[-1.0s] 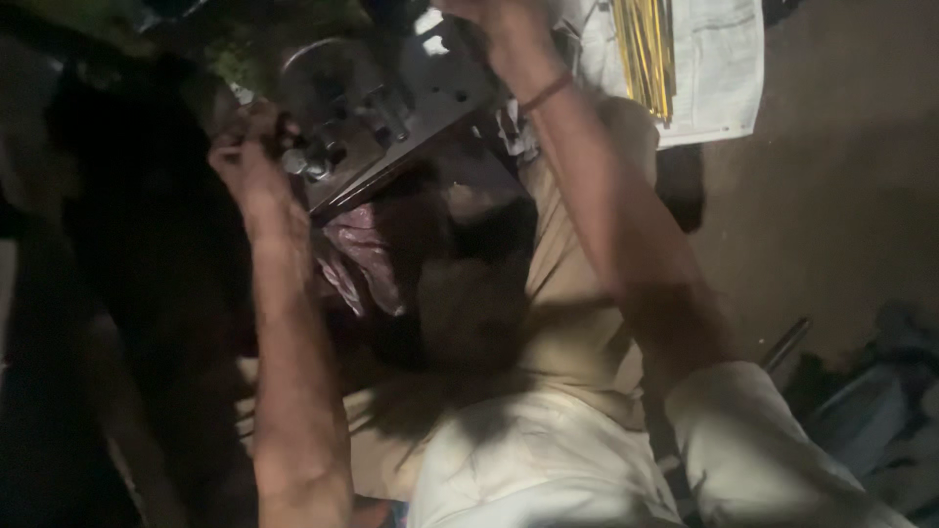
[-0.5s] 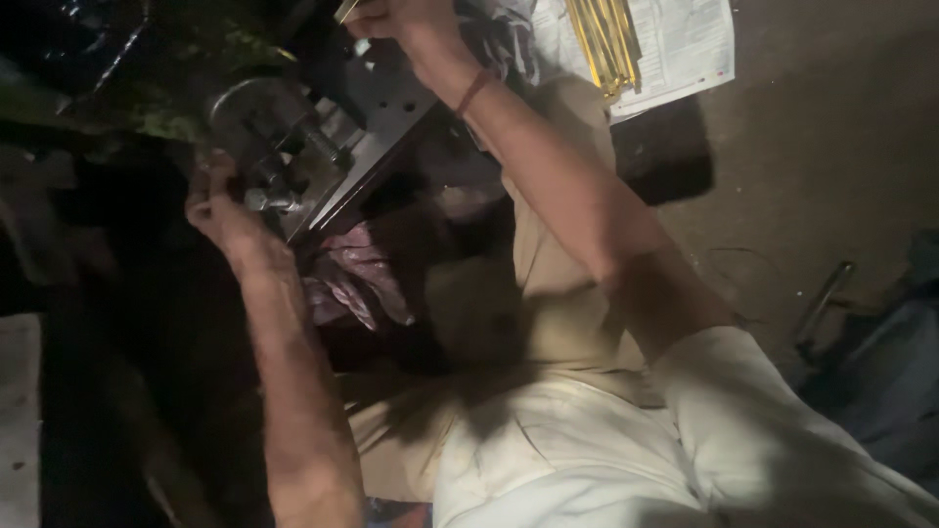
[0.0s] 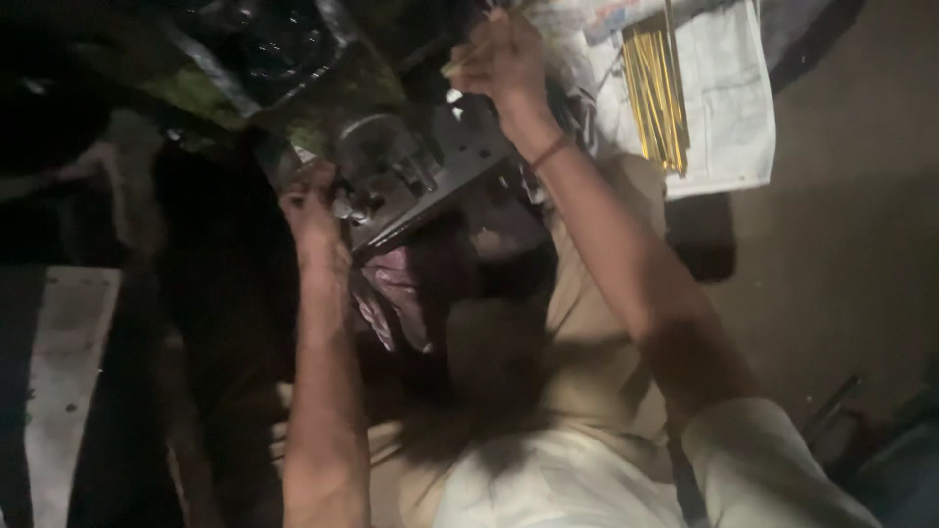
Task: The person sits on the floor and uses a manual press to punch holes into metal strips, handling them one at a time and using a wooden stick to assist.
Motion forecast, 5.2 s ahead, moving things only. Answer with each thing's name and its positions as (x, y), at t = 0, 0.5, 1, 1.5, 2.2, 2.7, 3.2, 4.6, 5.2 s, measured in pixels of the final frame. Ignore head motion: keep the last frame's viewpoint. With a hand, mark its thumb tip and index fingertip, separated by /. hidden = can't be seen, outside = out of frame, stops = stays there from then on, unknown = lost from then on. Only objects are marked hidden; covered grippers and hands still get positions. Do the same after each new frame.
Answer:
flat brass strip: (491, 35) (498, 19) (503, 10) (497, 14) (487, 26) (492, 29) (487, 29) (468, 35) (472, 26)
perforated brass strip: hidden (291, 171) (284, 166) (281, 165) (280, 178) (284, 177) (276, 177) (267, 178) (261, 177)
left hand: (325, 169)/(302, 174) (303, 152)/(311, 155) (303, 150)/(324, 156) (303, 147)/(331, 165) (298, 159)/(319, 167) (299, 157)/(314, 161) (303, 156)/(327, 160) (293, 161)/(312, 161) (280, 159)/(304, 160)
right hand: (495, 17)/(478, 38) (497, 5)/(485, 21) (498, 0)/(484, 19) (491, 2)/(477, 29) (498, 16)/(477, 23) (502, 12)/(482, 29) (493, 11)/(475, 32) (470, 16)/(456, 37) (472, 7)/(460, 29)

